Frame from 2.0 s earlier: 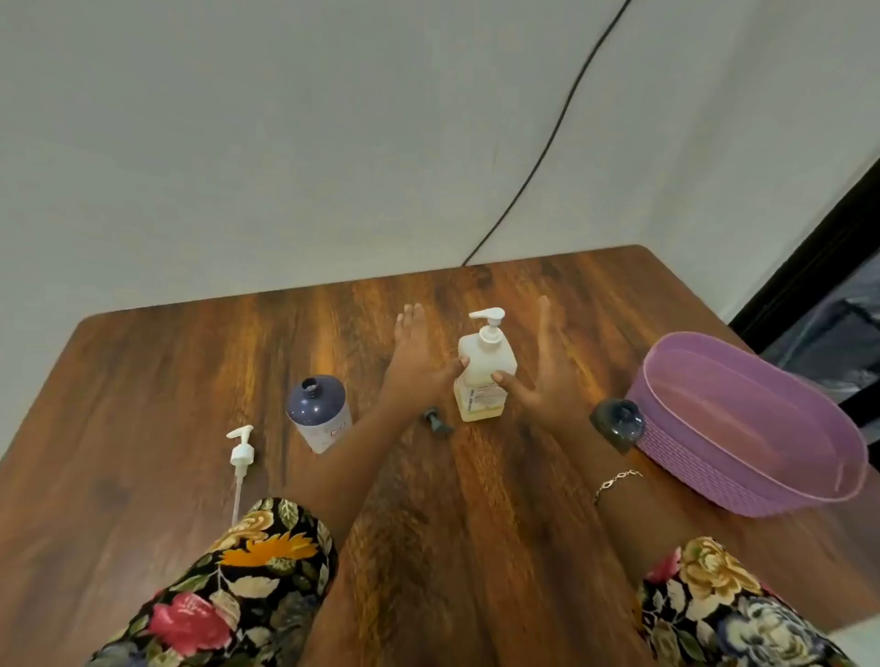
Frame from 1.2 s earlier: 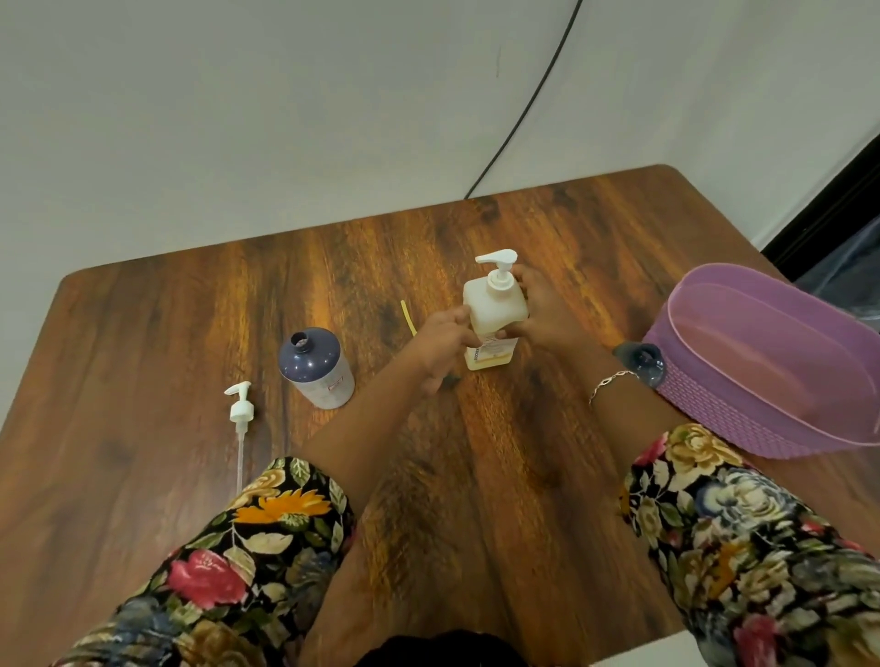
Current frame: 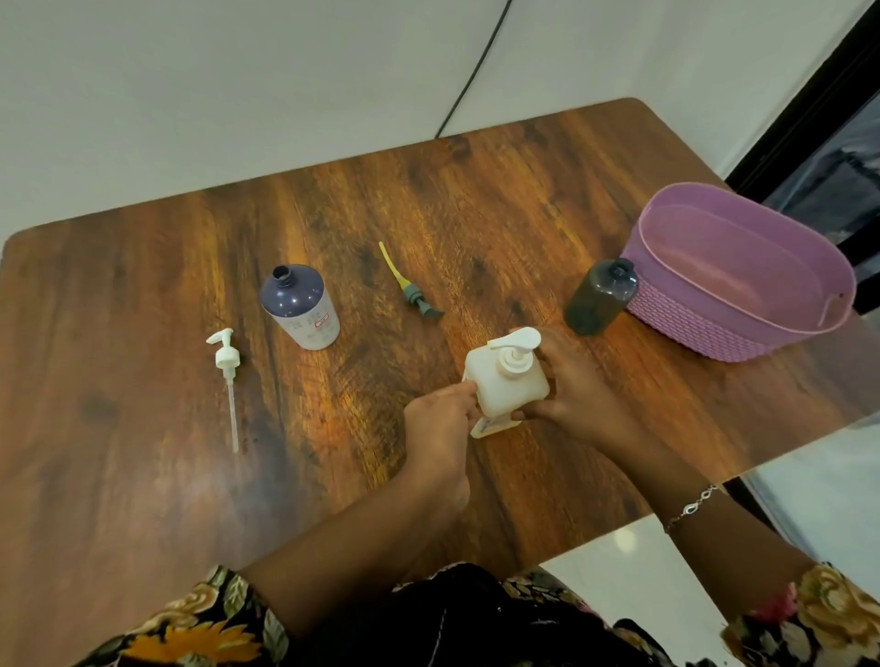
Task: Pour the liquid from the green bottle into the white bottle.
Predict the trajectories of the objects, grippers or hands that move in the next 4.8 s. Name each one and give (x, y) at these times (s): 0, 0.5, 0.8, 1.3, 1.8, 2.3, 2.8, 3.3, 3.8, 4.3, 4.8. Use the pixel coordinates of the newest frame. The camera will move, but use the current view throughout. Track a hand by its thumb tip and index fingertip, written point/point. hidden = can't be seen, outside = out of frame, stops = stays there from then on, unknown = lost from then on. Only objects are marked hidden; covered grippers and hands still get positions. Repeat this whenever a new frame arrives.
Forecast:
green translucent bottle: (601, 296) (601, 296) (601, 296) (601, 296) (601, 295) (583, 258) (473, 195) (350, 272) (364, 381) (377, 415) (370, 435)
left hand: (472, 404)/(488, 391) (459, 406)/(478, 385) (442, 356)/(461, 344) (548, 233)/(552, 267) (600, 218)/(586, 264) (563, 191)/(581, 226) (408, 137)/(448, 161) (243, 211)/(305, 242) (300, 344)/(329, 360) (320, 387)/(347, 398) (307, 408)/(340, 413)
right hand: (503, 410)/(505, 333) (498, 410)/(504, 334) (533, 401)/(531, 325) (610, 338)/(653, 291) (592, 312)/(632, 274) (570, 274)/(603, 228) (464, 216)/(485, 150) (341, 294)/(350, 213) (346, 412)/(371, 341) (365, 443)/(382, 379) (356, 459)/(368, 392)

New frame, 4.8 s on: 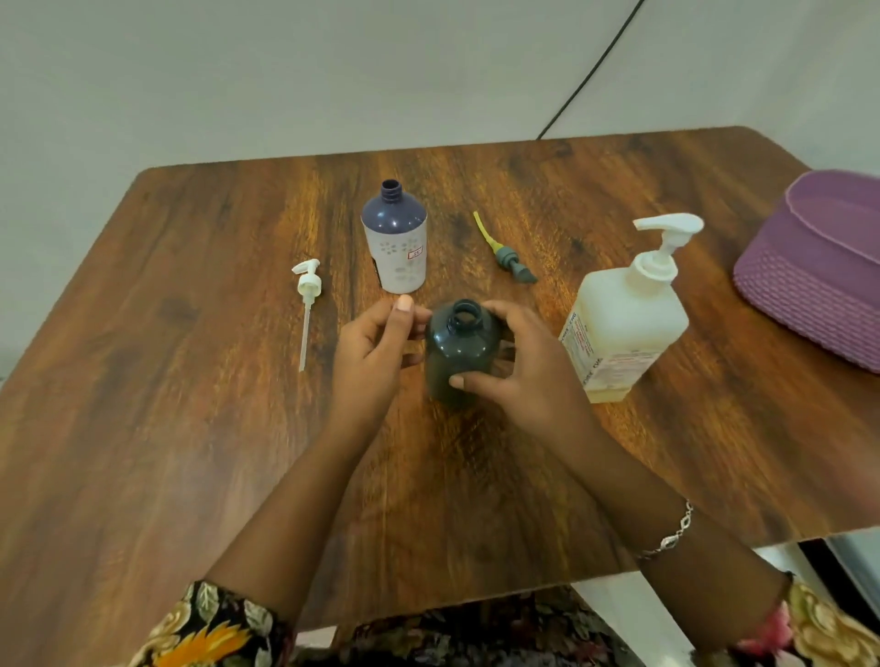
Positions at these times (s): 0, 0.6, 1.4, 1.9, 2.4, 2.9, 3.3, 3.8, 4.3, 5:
white pump bottle: (622, 327) (622, 327) (617, 347) stops
green translucent bottle: (461, 355) (482, 386) (550, 326) (559, 312) (568, 312) (563, 314) (566, 321) (572, 318) (573, 320) (563, 315)
left hand: (403, 299)/(435, 318) (501, 404)/(476, 314) (582, 336)/(547, 242) (584, 321)/(560, 228) (586, 322)/(575, 237) (584, 330)/(572, 236) (590, 332)/(566, 252) (595, 332)/(574, 252) (597, 336)/(572, 255) (588, 327)/(570, 247)
right hand: (443, 375)/(467, 305) (475, 387)/(502, 297) (694, 246)/(665, 197) (703, 234)/(663, 205) (715, 235)/(651, 221) (704, 249)/(646, 236) (693, 253)/(655, 229) (700, 247)/(654, 231) (698, 239)/(652, 231) (713, 234)/(653, 223)

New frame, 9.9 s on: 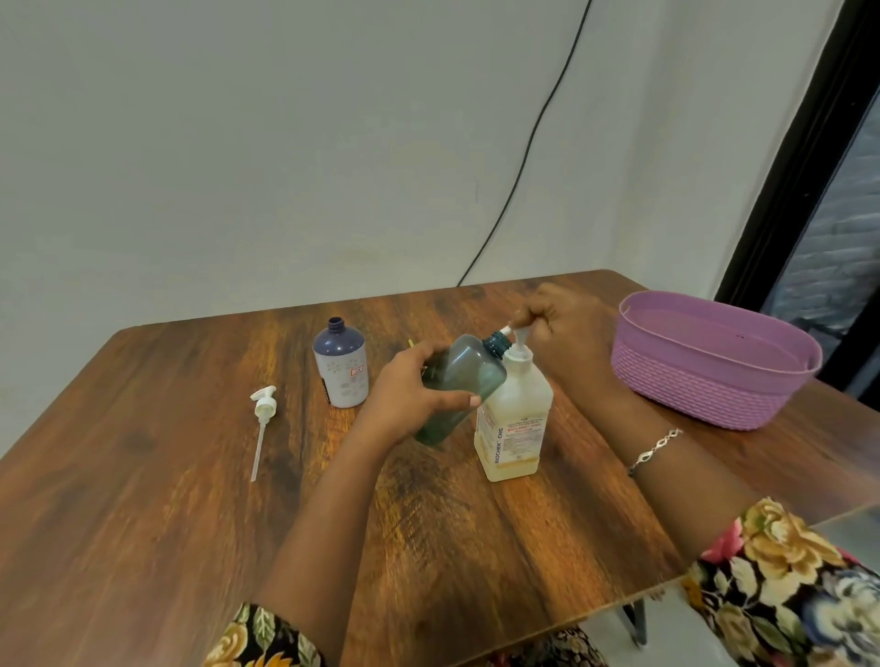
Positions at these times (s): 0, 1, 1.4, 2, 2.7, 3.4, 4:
right hand: (537, 317)/(514, 325) (543, 317)/(515, 321) (534, 332)/(513, 337) (538, 322)/(512, 326) (537, 322)/(515, 331) (534, 340)/(512, 348) (530, 331)/(512, 343)

